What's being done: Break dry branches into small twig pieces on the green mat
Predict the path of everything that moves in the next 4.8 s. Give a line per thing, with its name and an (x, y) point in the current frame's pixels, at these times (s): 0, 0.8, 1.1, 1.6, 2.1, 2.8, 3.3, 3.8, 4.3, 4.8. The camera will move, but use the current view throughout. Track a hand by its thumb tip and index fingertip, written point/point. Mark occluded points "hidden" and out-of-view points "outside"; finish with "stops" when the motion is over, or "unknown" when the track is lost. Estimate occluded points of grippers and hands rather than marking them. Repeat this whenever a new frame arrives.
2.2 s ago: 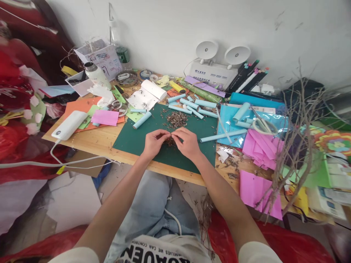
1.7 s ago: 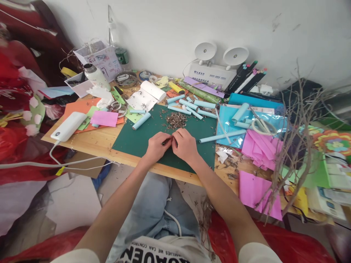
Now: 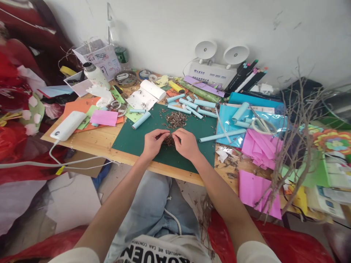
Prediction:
small dry brown twig: (171, 134) (172, 135) (178, 133) (169, 134) (172, 134) (169, 135) hidden hidden hidden hidden
left hand: (169, 134)/(169, 133) (170, 136)/(171, 138) (167, 134)/(168, 136) (169, 134)/(169, 136) (169, 134)/(171, 135) (165, 134)/(167, 134) (164, 129)/(164, 129) (168, 120)/(170, 117) (167, 116)/(170, 116) (166, 114)/(168, 114)

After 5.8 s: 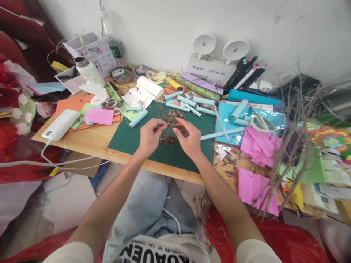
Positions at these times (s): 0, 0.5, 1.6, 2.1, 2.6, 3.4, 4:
short dark dry twig: (167, 125) (173, 130) (170, 132) stops
left hand: (165, 125)/(166, 126) (169, 129)/(170, 127) (170, 133)/(170, 133) stops
right hand: (176, 128)/(176, 120) (173, 130)/(170, 131) (173, 133)/(170, 135) (171, 134)/(167, 131) (172, 134)/(167, 134) stops

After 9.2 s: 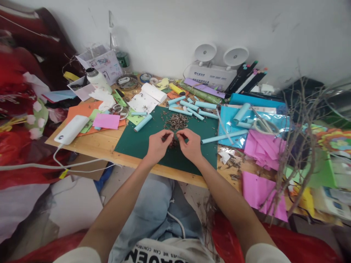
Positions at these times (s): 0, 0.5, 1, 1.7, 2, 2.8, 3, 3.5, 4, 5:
thin dry brown twig: hidden hidden hidden hidden hidden hidden hidden (165, 117) (178, 126) (173, 134)
left hand: (173, 135)/(174, 136) (172, 139)/(175, 137) (171, 136)/(172, 137) (164, 138)/(170, 136) (162, 130)/(165, 126) (163, 121)/(165, 123) (163, 121)/(165, 122) (162, 118)/(165, 119) (175, 128)/(176, 128) (172, 136)/(171, 136)
right hand: (179, 135)/(176, 137) (176, 136)/(172, 137) (178, 135)/(176, 138) (175, 138)/(174, 140) (174, 138)/(172, 139) (176, 136)/(173, 139) (176, 136)/(174, 138) (176, 136)/(173, 138) (181, 130)/(180, 126) (175, 135)/(173, 137)

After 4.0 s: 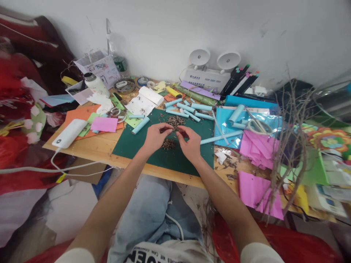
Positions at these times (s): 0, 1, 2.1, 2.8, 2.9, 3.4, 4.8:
thin dry brown twig: (174, 128) (170, 136) stops
left hand: (172, 130)/(173, 130) (169, 138)/(168, 138) (169, 140)/(168, 139) (170, 137)/(169, 136) (171, 138)/(169, 137) (170, 138)/(170, 138) (170, 136)/(172, 141)
right hand: (178, 132)/(177, 128) (172, 137)/(170, 139) (173, 140)/(170, 142) (172, 138)/(169, 138) stops

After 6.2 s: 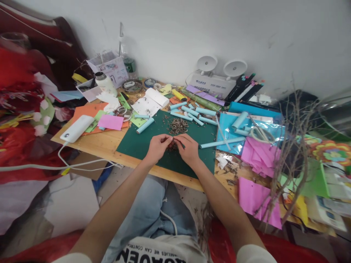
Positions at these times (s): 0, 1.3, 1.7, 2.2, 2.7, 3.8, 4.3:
left hand: (173, 138)/(173, 142) (167, 137)/(166, 139) (162, 129)/(166, 126) (159, 118)/(159, 121) (162, 121)/(159, 121) (158, 114)/(160, 116) (160, 116)/(162, 115)

